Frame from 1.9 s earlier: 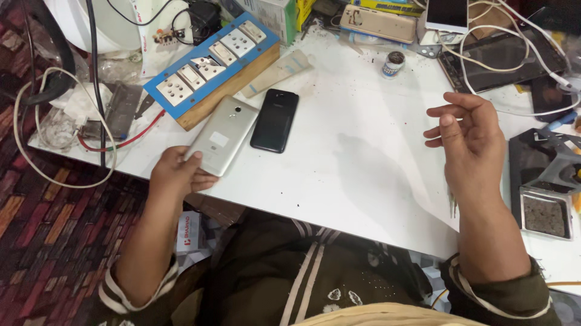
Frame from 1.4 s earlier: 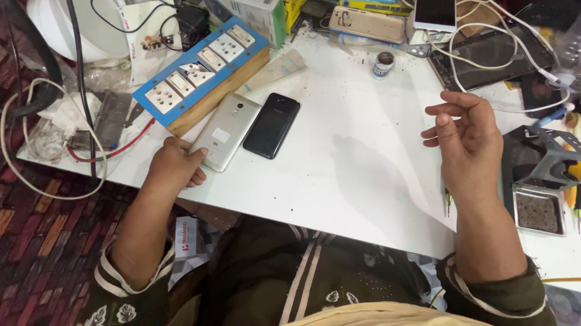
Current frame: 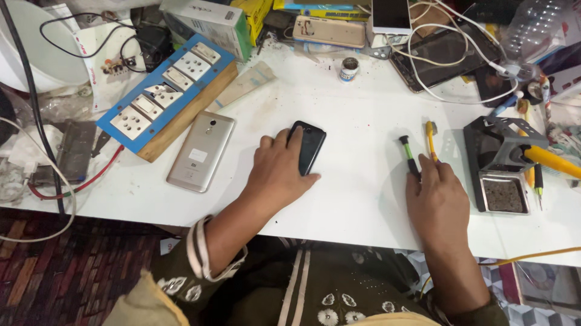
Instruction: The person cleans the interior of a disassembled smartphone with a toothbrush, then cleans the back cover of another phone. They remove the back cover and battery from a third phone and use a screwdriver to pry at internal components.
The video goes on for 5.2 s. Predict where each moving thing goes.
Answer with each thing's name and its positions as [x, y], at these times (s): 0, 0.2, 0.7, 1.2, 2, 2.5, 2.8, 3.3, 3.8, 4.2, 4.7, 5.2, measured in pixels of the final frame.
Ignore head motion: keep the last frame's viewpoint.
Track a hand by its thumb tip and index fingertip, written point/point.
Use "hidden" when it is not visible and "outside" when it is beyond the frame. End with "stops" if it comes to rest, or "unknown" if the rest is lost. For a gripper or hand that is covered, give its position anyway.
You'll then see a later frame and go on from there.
black Huawei smartphone: [302, 151] [313, 152] [346, 151] [346, 138] [353, 160] [358, 161] [359, 156] [366, 142] [361, 144] [353, 154] [346, 161] [342, 154]
black phone back cover: hidden hidden hidden hidden hidden [350, 162] [352, 157] [344, 138] [326, 130] [307, 138] [292, 151] [289, 148]
black Huawei phone battery: hidden hidden hidden hidden hidden hidden hidden [364, 146] [360, 149] [353, 159] [345, 165] [342, 159]
green and black precision screwdriver: [412, 166] [408, 168] [409, 157] [368, 120] [372, 128] [374, 129] [375, 125] [384, 124] [386, 125] [376, 132] [370, 138] [369, 136]
left hand: [315, 177]/[295, 127] [323, 172]/[302, 125] [349, 166]/[331, 118] [354, 150]/[337, 108] [358, 169]/[354, 124] [357, 172]/[357, 117] [361, 172]/[353, 116] [349, 149]/[342, 115] [318, 133]/[327, 112] [294, 143]/[284, 110] [285, 148]/[267, 117] [334, 207]/[343, 138]
right hand: [410, 176]/[421, 157] [408, 178]/[415, 162] [406, 174]/[408, 147] [360, 123]/[352, 119] [363, 151]/[360, 132] [367, 154]/[360, 133] [369, 144]/[362, 131] [386, 127]/[374, 130] [381, 129]/[372, 133] [370, 139]/[368, 126] [362, 149]/[363, 135] [363, 148]/[362, 129]

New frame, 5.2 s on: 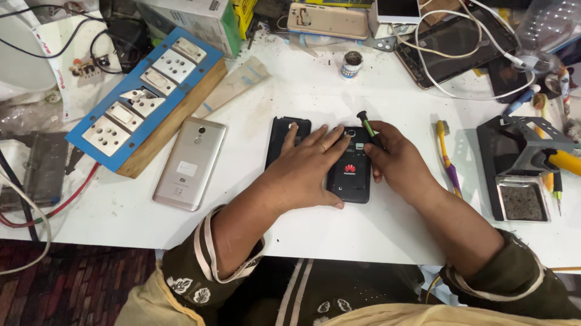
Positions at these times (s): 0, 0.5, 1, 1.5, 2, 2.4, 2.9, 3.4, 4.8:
black Huawei phone battery: [350, 170] [350, 170] [350, 170] [350, 170] [350, 170] [350, 170] [350, 170] [349, 160] [359, 145]
green and black precision screwdriver: [373, 137] [368, 148] [407, 113] [438, 145] [408, 170] [404, 174] [373, 215] [377, 202] [449, 191]
left hand: [337, 213]/[345, 138] [334, 210]/[341, 137] [336, 202]/[339, 132] [338, 201]/[338, 131] [337, 204]/[341, 133] [338, 206]/[342, 134] [336, 208]/[341, 134] [337, 207]/[341, 135] [348, 152]/[362, 136]
right hand: [366, 148]/[363, 126] [362, 156]/[356, 131] [403, 120]/[403, 115] [435, 145]/[489, 114] [402, 174]/[427, 151] [397, 180]/[423, 160] [370, 223]/[386, 239] [374, 213]/[392, 238] [452, 175]/[449, 142]

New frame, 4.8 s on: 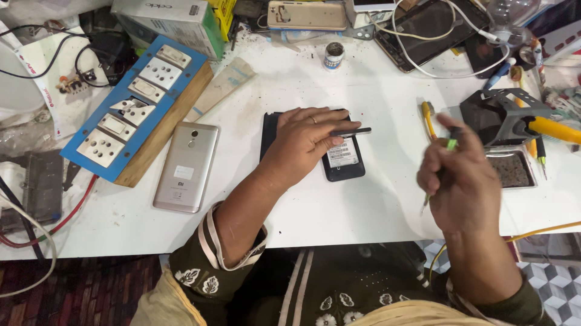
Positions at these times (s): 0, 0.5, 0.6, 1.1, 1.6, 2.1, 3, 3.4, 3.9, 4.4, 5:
black Huawei smartphone: [341, 145] [341, 145] [341, 145] [340, 145] [340, 147] [338, 149] [343, 142] [346, 138] [340, 125] [338, 128] [339, 134]
black Huawei phone battery: [350, 132] [360, 126] [367, 118] [380, 123] stops
green and black precision screwdriver: [441, 168] [401, 127] [406, 117] [407, 118] [379, 138] hidden hidden [393, 133] [442, 122] [429, 126] [380, 148]
left hand: [340, 141]/[352, 125] [344, 128]/[340, 127] [336, 122]/[336, 116] [327, 144]/[321, 113] [332, 165]/[316, 109] [317, 149]/[307, 129] [314, 131]/[324, 119] [314, 130]/[322, 122] [308, 129]/[310, 118] [309, 135]/[313, 113] [318, 139]/[319, 132]
right hand: [442, 151]/[436, 120] [374, 132]/[379, 127] [382, 123]/[386, 117] [396, 124]/[401, 115] [361, 148]/[373, 131] [348, 186]/[357, 127] [364, 171]/[369, 117] [372, 161]/[385, 117] [437, 108]/[426, 108] [428, 114]/[446, 106] [385, 147]/[399, 135]

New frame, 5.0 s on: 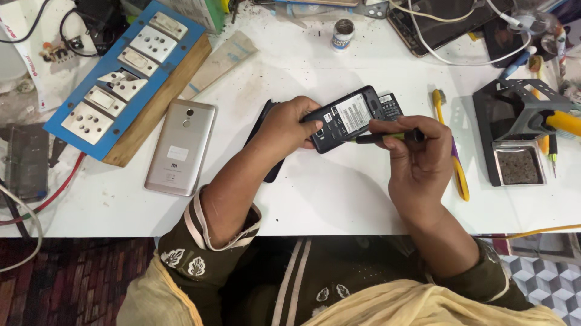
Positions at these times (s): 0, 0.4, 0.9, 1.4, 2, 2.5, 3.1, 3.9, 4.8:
green and black precision screwdriver: [385, 137] [378, 139] [375, 140] [374, 144] [358, 130] [356, 117] [358, 120] [355, 122] [359, 118]
left hand: [320, 124]/[321, 116] [319, 124]/[322, 118] [321, 124]/[324, 116] [328, 137]/[317, 124] [327, 152]/[327, 111] [323, 147]/[322, 101] stops
right hand: [390, 136]/[406, 124] [383, 139]/[395, 124] [366, 142]/[388, 118] [375, 144]/[381, 122] [355, 138]/[360, 102] [347, 133]/[366, 74] [352, 133]/[374, 80] [348, 141]/[366, 87] [353, 135]/[368, 84]

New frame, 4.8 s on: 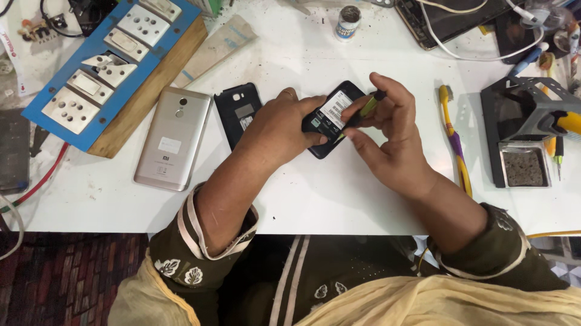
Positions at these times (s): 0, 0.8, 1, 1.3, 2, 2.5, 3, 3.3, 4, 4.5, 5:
green and black precision screwdriver: [361, 113] [360, 115] [361, 114] [361, 117] [360, 117] [366, 118] [364, 119] [365, 118] [367, 126] [360, 129] [350, 134]
right hand: [354, 130]/[374, 77] [354, 129]/[368, 85] [350, 134]/[368, 89] [355, 134]/[371, 85] [358, 133]/[369, 88] [362, 126]/[374, 86] [352, 128]/[368, 80] [355, 129]/[376, 80] [364, 129]/[376, 91] [353, 135]/[361, 99] [347, 143]/[347, 106]

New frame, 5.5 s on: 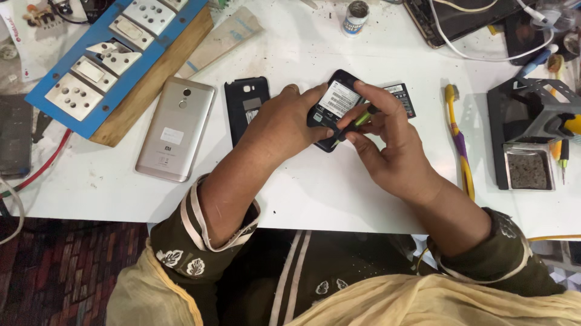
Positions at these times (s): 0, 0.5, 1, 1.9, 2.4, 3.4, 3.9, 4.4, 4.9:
black Huawei smartphone: [338, 110] [337, 110] [339, 110] [337, 110] [334, 112] [328, 115] [334, 118] [339, 116] [311, 80]
green and black precision screwdriver: [357, 123] [356, 128] [360, 125] [360, 121] [354, 123] [339, 128] [354, 116] [401, 97] [410, 93]
left hand: [329, 138]/[324, 85] [329, 137]/[323, 85] [330, 136]/[325, 85] [330, 144]/[318, 104] [327, 144]/[309, 103] [316, 142]/[306, 104] [323, 133]/[323, 102] [316, 128]/[320, 112] [302, 101]/[292, 81]
right hand: [348, 139]/[357, 88] [343, 141]/[351, 97] [345, 137]/[358, 95] [354, 131]/[361, 89] [350, 137]/[360, 86] [331, 144]/[339, 95] [351, 127]/[363, 80] [389, 106]/[436, 61] [395, 103]/[447, 60]

